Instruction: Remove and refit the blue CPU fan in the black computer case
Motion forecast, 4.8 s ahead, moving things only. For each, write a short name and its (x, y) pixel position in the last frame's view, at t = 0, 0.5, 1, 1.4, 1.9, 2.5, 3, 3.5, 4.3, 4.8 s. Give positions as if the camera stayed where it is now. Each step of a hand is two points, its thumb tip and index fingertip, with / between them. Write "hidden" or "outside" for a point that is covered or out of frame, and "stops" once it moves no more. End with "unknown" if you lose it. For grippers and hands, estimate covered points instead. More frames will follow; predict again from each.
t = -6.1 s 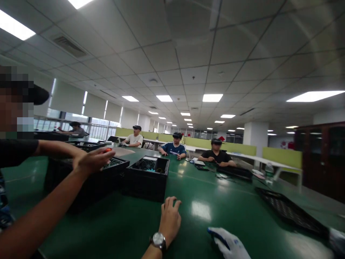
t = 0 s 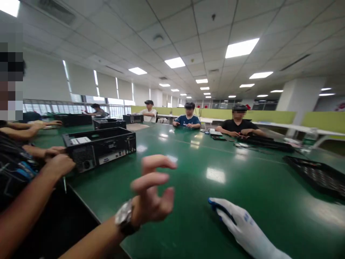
black computer case: (133, 119) (133, 119) (133, 119) (133, 119) (133, 119) (133, 119) (133, 119) (133, 119) (133, 119) (183, 139)
small CPU chip: hidden (218, 198) (218, 207) (218, 205) (217, 207) (219, 210) (219, 209) (218, 210) (218, 205) (233, 196)
right hand: (219, 211)/(211, 199) (218, 206)/(211, 198) (218, 212)/(212, 197) (219, 212)/(213, 194) (217, 216)/(211, 197) (217, 218)/(213, 195) (215, 222)/(211, 196) (216, 222)/(211, 197) (217, 211)/(213, 192) unknown

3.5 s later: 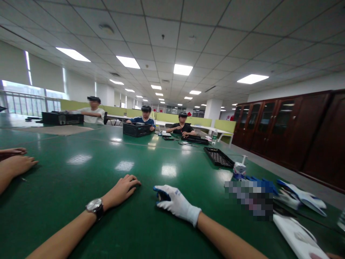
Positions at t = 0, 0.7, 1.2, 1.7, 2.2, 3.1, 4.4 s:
black computer case: (137, 129) (137, 129) (135, 139) (132, 149) (128, 193) (128, 193) (103, 191)
blue CPU fan: hidden hidden hidden (137, 143) (129, 178) (113, 149) (95, 179)
small CPU chip: (159, 196) (160, 192) (170, 181) (179, 172) (187, 164) hidden hidden
left hand: (133, 188)/(140, 185) (135, 175)/(139, 169) (141, 140)/(139, 135) (142, 148)/(138, 148) (124, 192)/(140, 174) (107, 169)/(132, 139) (102, 228)/(84, 220)
right hand: (156, 207)/(154, 187) (158, 197)/(157, 183) unknown

